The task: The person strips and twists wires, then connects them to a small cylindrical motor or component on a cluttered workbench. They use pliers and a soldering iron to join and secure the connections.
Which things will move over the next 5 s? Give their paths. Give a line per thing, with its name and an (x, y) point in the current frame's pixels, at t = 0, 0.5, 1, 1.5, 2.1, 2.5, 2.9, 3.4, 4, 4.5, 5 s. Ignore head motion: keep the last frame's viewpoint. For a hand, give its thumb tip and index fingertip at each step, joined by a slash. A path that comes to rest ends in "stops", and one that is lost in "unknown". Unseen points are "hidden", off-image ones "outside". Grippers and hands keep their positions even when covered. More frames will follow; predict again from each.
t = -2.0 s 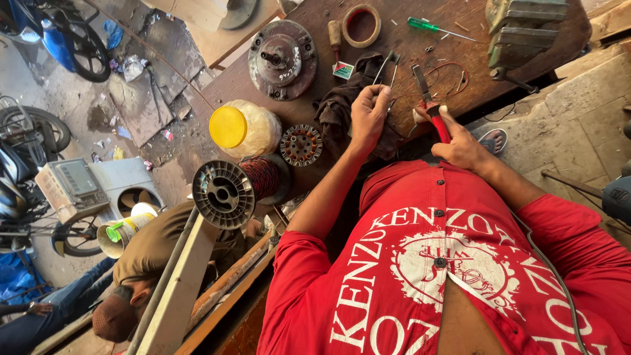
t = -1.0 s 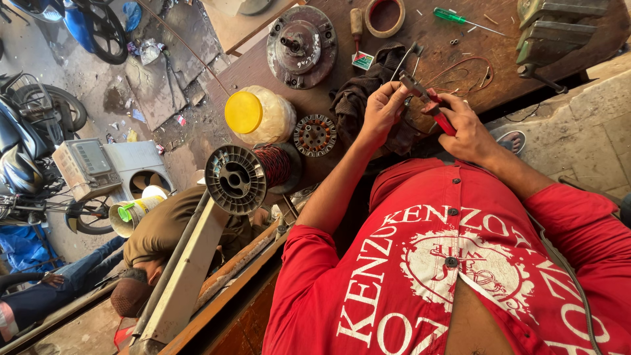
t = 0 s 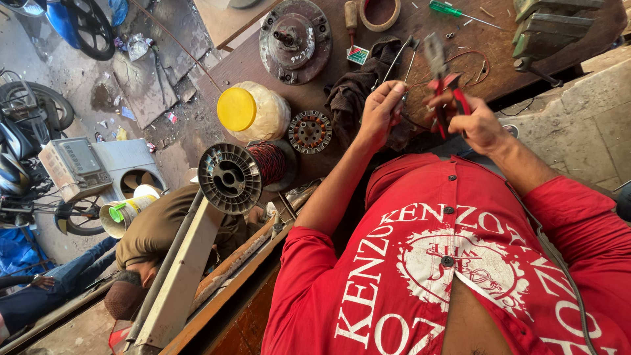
red-handled pliers: (445, 83) (477, 52) (491, 41) stops
thin black wire: hidden hidden hidden hidden hidden (493, 104) (507, 113) hidden hidden hidden hidden
left hand: (399, 85)/(407, 88) (408, 88)/(411, 83) (424, 95)/(424, 92) (426, 90)/(428, 86) (403, 117)/(409, 109) (415, 114)/(418, 108) (408, 115)/(412, 107) (425, 111)/(429, 101) (435, 99)/(441, 86) (424, 105)/(434, 93) (429, 105)/(432, 93)
right hand: (453, 127)/(436, 103) (468, 81)/(476, 63) (437, 91)/(441, 76) (441, 80)/(433, 78) (453, 88)/(452, 87) (491, 131)/(495, 120) (499, 123)/(504, 117) (503, 82)/(507, 78) (460, 96)/(459, 93) (434, 101)/(436, 100) (436, 101)/(437, 96)

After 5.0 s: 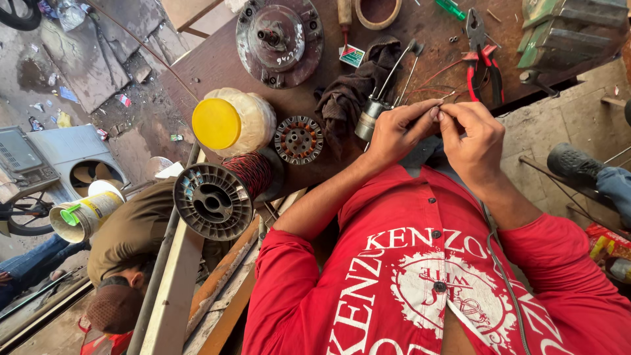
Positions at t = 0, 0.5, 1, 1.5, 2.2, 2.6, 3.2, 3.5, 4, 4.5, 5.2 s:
white cylindrical capacitor: (455, 102) (455, 102) (455, 102) (455, 102) (455, 102) (455, 102) (455, 102) (439, 110) (441, 99) (464, 73) (456, 67)
thin red wire: (441, 72) (441, 72) (441, 72) (441, 72) (441, 72) (441, 72) (441, 72) (441, 72) (441, 72) (441, 72) (439, 59)
left hand: (433, 115)/(436, 101) (437, 123)/(440, 107) (429, 126)/(439, 106) (432, 130)/(439, 115) (430, 132)/(435, 116) (427, 132)/(436, 116) (427, 129)/(434, 112) (422, 127)/(428, 114) (407, 124)/(407, 115) (421, 134)/(423, 127) (433, 144)/(430, 140)
right hand: (442, 113)/(444, 107) (447, 116)/(451, 105) (444, 118)/(449, 110) (444, 129)/(456, 121) (443, 129)/(448, 122) (445, 123)/(448, 118) (440, 129)/(446, 122) (446, 113)/(452, 108) (450, 110)/(450, 93) (483, 69)/(476, 67) (440, 78)/(441, 69)

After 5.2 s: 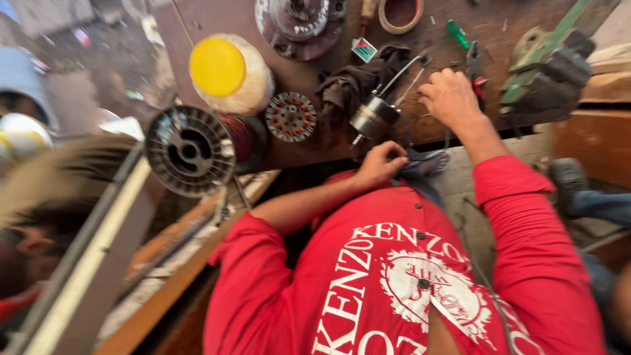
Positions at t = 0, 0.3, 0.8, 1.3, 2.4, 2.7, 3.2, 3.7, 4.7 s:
thin red wire: (458, 59) (453, 58) (444, 57) (463, 47) outside outside outside outside outside
left hand: (406, 160)/(404, 156) (397, 152)/(397, 149) (395, 143)/(394, 143) (399, 138)/(399, 138) (453, 155)/(466, 130) (487, 162)/(519, 130) (495, 144)/(499, 135) (498, 151)/(505, 142) (476, 131)/(484, 120)
right hand: (421, 99)/(423, 92) (408, 87)/(412, 80) (439, 50)/(446, 54) (475, 22)/(474, 27) (521, 168)/(524, 160) (500, 161)/(496, 153) (508, 157)/(520, 137) (516, 145)/(515, 145) (498, 130)/(508, 118)

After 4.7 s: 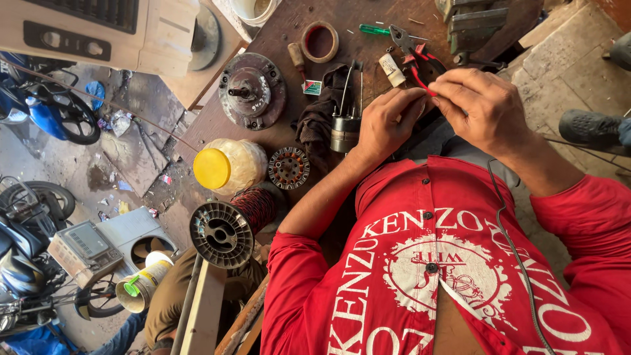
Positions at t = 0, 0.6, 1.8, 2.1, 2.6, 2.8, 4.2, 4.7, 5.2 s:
thin red wire: (426, 91) (378, 128) (397, 149) (398, 154) (402, 150) (400, 148) (405, 142) (409, 139) (408, 135)
thin black wire: hidden hidden hidden hidden (418, 163) (418, 161) (420, 154) (420, 150) (419, 147)
left hand: (423, 104)/(424, 90) (443, 237)/(443, 229) (418, 180)/(416, 171) (408, 175)/(408, 168) (411, 170)/(411, 163) (414, 169)/(413, 159) (415, 159)/(413, 152) (421, 163)/(419, 154) (417, 156)/(417, 148)
right hand: (433, 97)/(433, 84) (546, 148)/(536, 134) (420, 168)/(424, 166) (480, 134)/(489, 123) (425, 167)/(425, 147) (424, 165)/(425, 154) (428, 158)/(429, 147) (424, 158)/(433, 150) (438, 150)/(437, 130)

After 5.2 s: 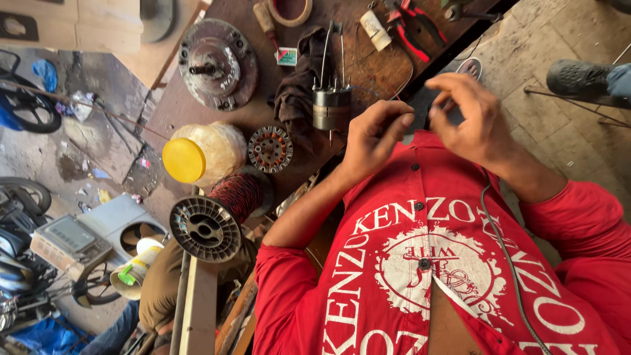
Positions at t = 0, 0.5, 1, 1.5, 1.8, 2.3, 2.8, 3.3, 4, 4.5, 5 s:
thin red wire: (398, 98) (414, 90) hidden hidden hidden hidden hidden (431, 88) (432, 105) (433, 117) hidden
thin black wire: (411, 110) (410, 106) hidden hidden hidden hidden hidden (434, 95) hidden hidden hidden
left hand: (409, 121)/(408, 111) (403, 101)/(411, 87) (421, 114)/(428, 82) (427, 112)/(430, 105) (429, 114)/(432, 107) (433, 115)/(433, 111) (432, 113)/(434, 109) (423, 104)/(423, 99) (425, 113)/(429, 103) (427, 121)/(424, 114) (426, 121)/(431, 114)
right hand: (432, 112)/(431, 89) (420, 118)/(412, 105) (443, 122)/(438, 108) (448, 120)/(453, 110) (442, 121)/(451, 111) (439, 119)/(452, 108) (451, 111)/(459, 105) (487, 80)/(491, 78) (440, 124)/(444, 110) (438, 134)/(443, 121) (439, 137)/(448, 108)

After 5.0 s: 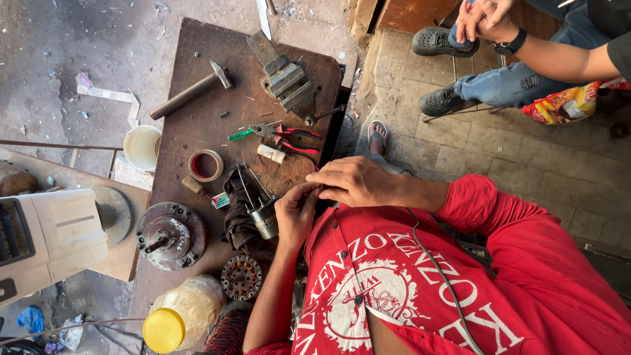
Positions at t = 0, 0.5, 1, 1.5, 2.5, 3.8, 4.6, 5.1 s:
thin black wire: hidden hidden hidden hidden hidden hidden (331, 193) (315, 184)
right hand: (324, 199)/(314, 179) (328, 198)/(324, 188) (327, 192)/(325, 184) (328, 193)/(328, 184) (328, 196)/(325, 186) (324, 197)/(329, 189) (385, 150)/(373, 138) (327, 204)/(322, 198)

